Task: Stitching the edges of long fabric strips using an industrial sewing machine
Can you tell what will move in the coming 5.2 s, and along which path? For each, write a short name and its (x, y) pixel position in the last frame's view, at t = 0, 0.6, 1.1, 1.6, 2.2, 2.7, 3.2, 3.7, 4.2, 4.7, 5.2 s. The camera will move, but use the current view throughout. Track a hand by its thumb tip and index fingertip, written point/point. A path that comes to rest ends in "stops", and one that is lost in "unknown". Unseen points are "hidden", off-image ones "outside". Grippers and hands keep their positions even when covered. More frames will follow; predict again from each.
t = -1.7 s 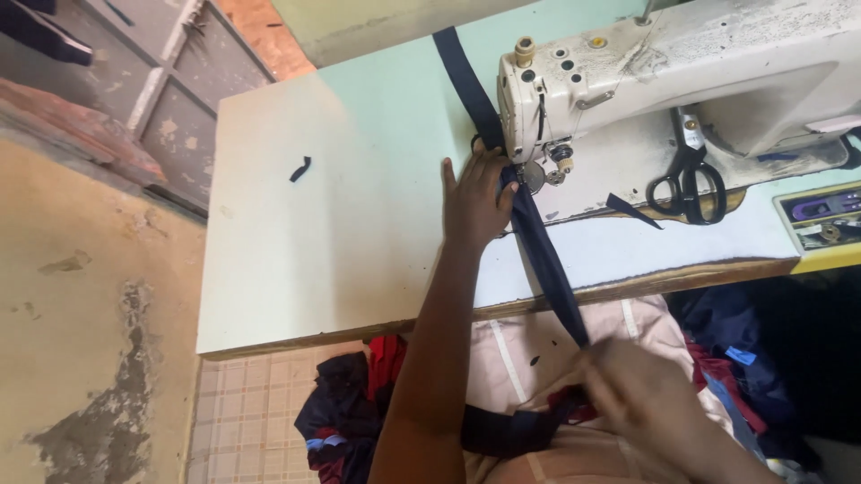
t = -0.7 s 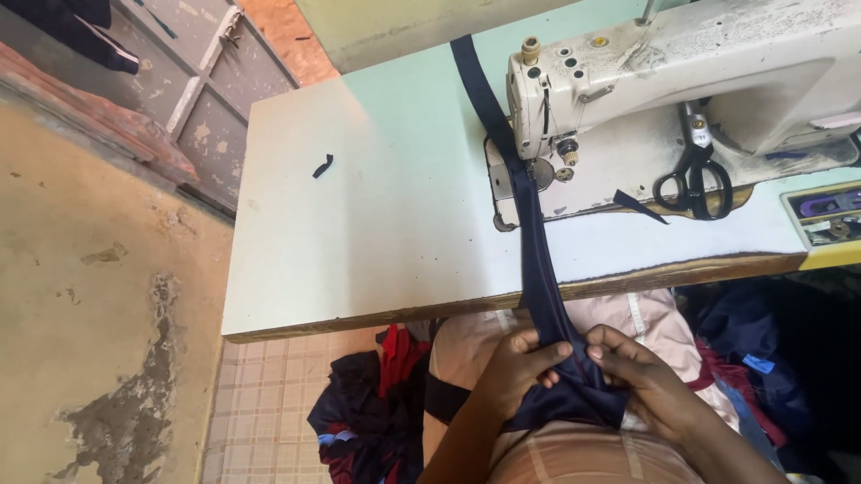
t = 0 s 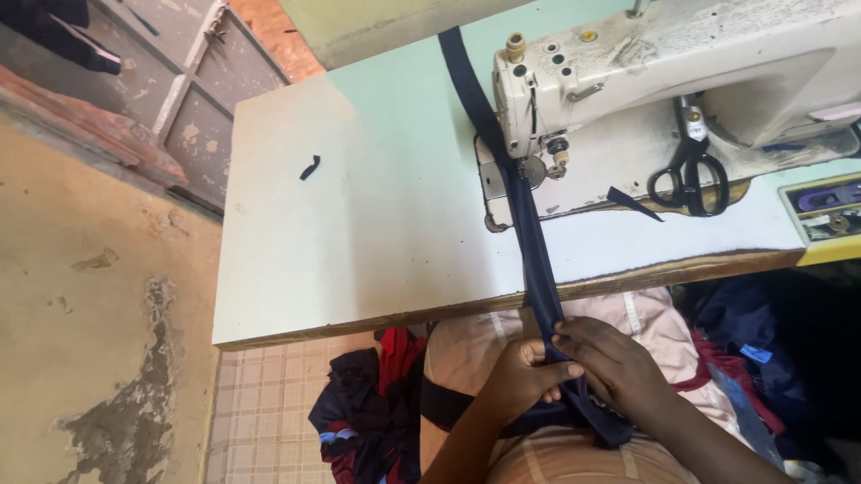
long navy fabric strip: (538, 276) (523, 252) (537, 253) (533, 238) (519, 213) (513, 189) (572, 175) (657, 155) (549, 280) (548, 283) (540, 270)
left hand: (580, 369)/(570, 375) (507, 198)/(496, 178) (540, 242)/(533, 208) (541, 254)/(530, 214) (512, 175)/(504, 138) (497, 90)/(479, 62) (466, 131)/(446, 110) (453, 444)/(459, 437) (577, 370)/(568, 372) (576, 383)/(577, 389) (560, 377)/(559, 392)
right hand: (573, 365)/(558, 341) (567, 336)/(546, 323) (571, 346)/(553, 335) (568, 337)/(552, 321) (535, 244)/(522, 235) (532, 212)/(523, 206) unknown

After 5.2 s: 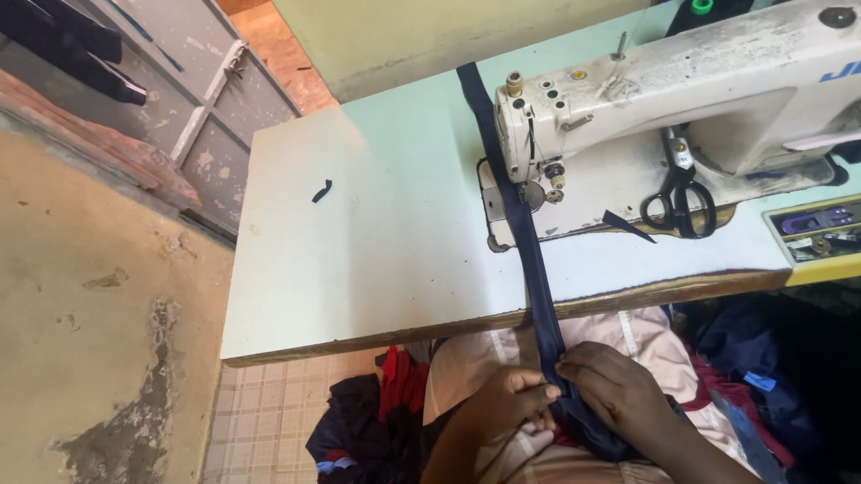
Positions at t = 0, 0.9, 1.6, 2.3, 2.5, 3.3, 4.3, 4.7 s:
long navy fabric strip: (537, 282) (531, 268) (534, 260) (525, 240) (521, 245) (538, 283) (536, 277) (537, 259)
left hand: (558, 386)/(557, 402) (521, 240)/(525, 225) (536, 245)/(523, 211) (505, 190)/(496, 168) (506, 190)/(496, 170) (540, 336)/(536, 335) (572, 375)/(570, 377) (521, 246)/(513, 260)
right hand: (572, 384)/(557, 369) (562, 368)/(552, 365) (566, 327)/(550, 320) (557, 262)/(545, 254) (540, 319)/(542, 303) (590, 348)/(596, 360) (587, 375)/(561, 351) (578, 357)/(561, 339)

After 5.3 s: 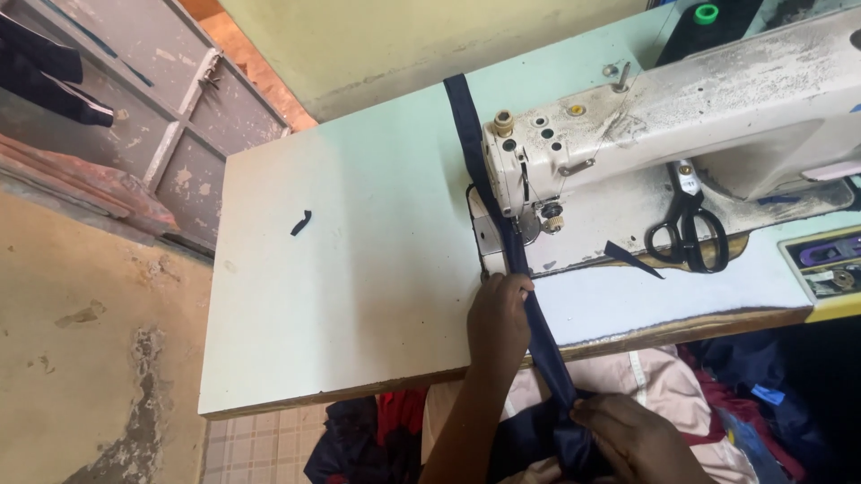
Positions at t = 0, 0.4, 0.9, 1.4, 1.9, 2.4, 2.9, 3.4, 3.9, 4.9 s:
long navy fabric strip: (533, 316) (535, 310) (528, 288) (513, 265) (508, 292) (526, 323) (541, 331) (535, 328) (528, 322) (532, 299)
left hand: (516, 295)/(528, 290) (542, 323)/(534, 292) (535, 297)/(523, 258) (502, 228)/(493, 200) (485, 240)/(488, 223) (549, 397)/(524, 399) (589, 443)/(593, 427) (578, 444)/(576, 449) (520, 295)/(502, 264) (541, 312)/(527, 272)
right hand: (585, 438)/(568, 415) (589, 427)/(570, 411) (574, 392)/(555, 374) (538, 306)/(520, 291) (519, 388)/(520, 388) (576, 402)/(571, 392) (597, 461)/(572, 448) (584, 454)/(563, 424) (598, 445)/(567, 417) (577, 390)/(553, 372)

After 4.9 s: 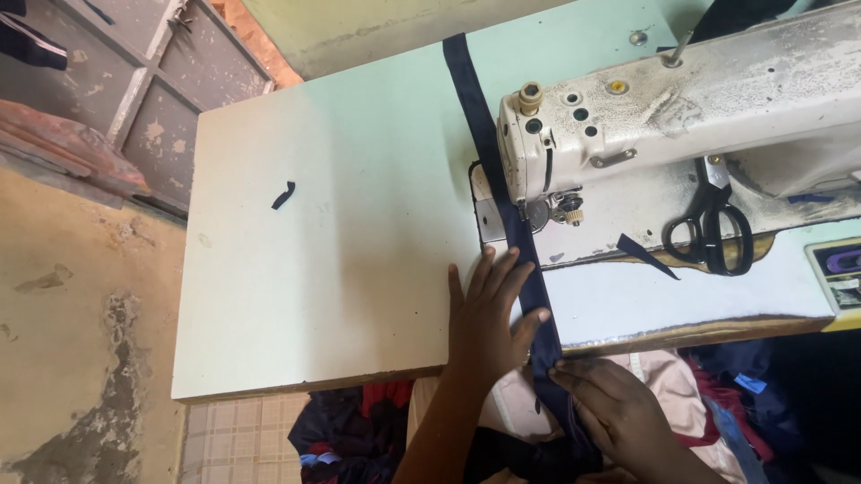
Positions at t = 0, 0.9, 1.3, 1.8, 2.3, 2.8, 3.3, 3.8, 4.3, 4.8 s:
long navy fabric strip: (534, 296) (513, 295) (522, 308) (599, 353) (544, 329) (537, 330) (525, 343) (527, 302) (530, 289) (522, 269)
left hand: (544, 311)/(530, 266) (482, 223)/(476, 215) (520, 388)/(506, 408) (632, 401)/(624, 391) (592, 463)/(592, 460) (581, 458)/(576, 472) (526, 328)/(490, 271) (527, 331)/(533, 318) (541, 307)/(530, 264) (517, 218)/(504, 181)
right hand: (577, 397)/(552, 375) (559, 303)/(548, 294) (523, 415)/(530, 425) (682, 427)/(684, 439) (599, 459)/(573, 441) (589, 477)/(570, 443) (595, 469)/(573, 442) (568, 444)/(552, 430) (566, 396)/(548, 373) (546, 292)/(529, 280)

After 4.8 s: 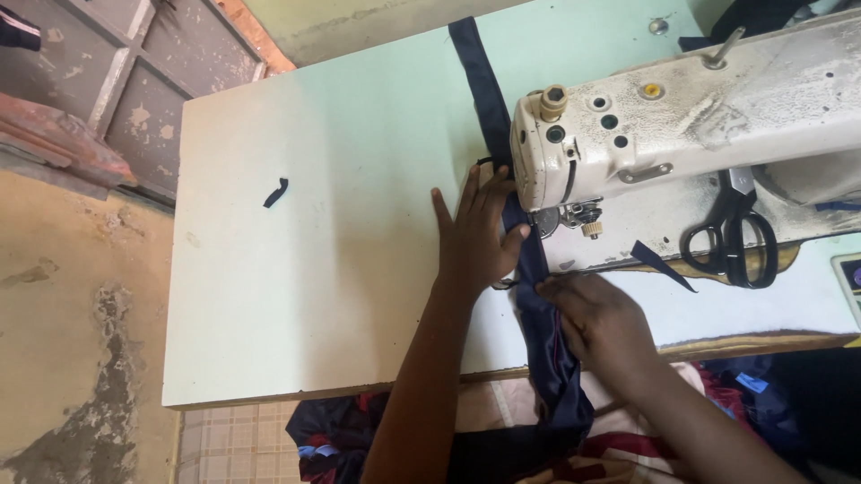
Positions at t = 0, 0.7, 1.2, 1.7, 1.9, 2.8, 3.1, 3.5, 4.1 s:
long navy fabric strip: (533, 282) (515, 325) (541, 405) outside (568, 378) (554, 401) (551, 398) (543, 387) (528, 370)
left hand: (528, 227)/(515, 187) outside/(528, 402) outside/(443, 453) outside outside outside/(581, 480) outside outside (514, 309)/(502, 273)
right hand: (558, 308)/(540, 295) (544, 425)/(538, 427) (601, 390)/(579, 351) unknown

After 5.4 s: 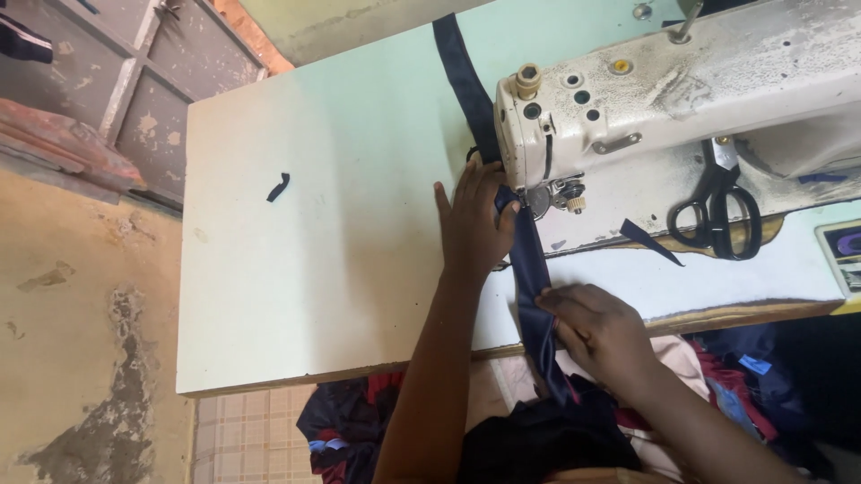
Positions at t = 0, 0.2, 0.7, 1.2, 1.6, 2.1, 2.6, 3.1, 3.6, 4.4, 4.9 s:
long navy fabric strip: (531, 276) (536, 281) (531, 319) (549, 350) (556, 348) (551, 335) (534, 321) (545, 309) (542, 297) (535, 312) (555, 337)
left hand: (513, 204)/(507, 182) (504, 213)/(502, 193) (545, 383)/(538, 376) (584, 440)/(575, 441) (594, 458)/(594, 460) (563, 429)/(564, 444) (506, 253)/(505, 240) (560, 328)/(547, 278) (535, 270)/(527, 232) (506, 293)/(498, 322) (578, 417)/(579, 406)
right hand: (551, 317)/(539, 304) (573, 322)/(556, 310) (561, 427)/(585, 413) (627, 456)/(636, 468) (597, 483)/(571, 468) (589, 461)/(575, 438) (596, 451)/(579, 435) (578, 415)/(562, 403) (573, 369)/(555, 353) (588, 376)/(582, 375) (603, 435)/(590, 404)

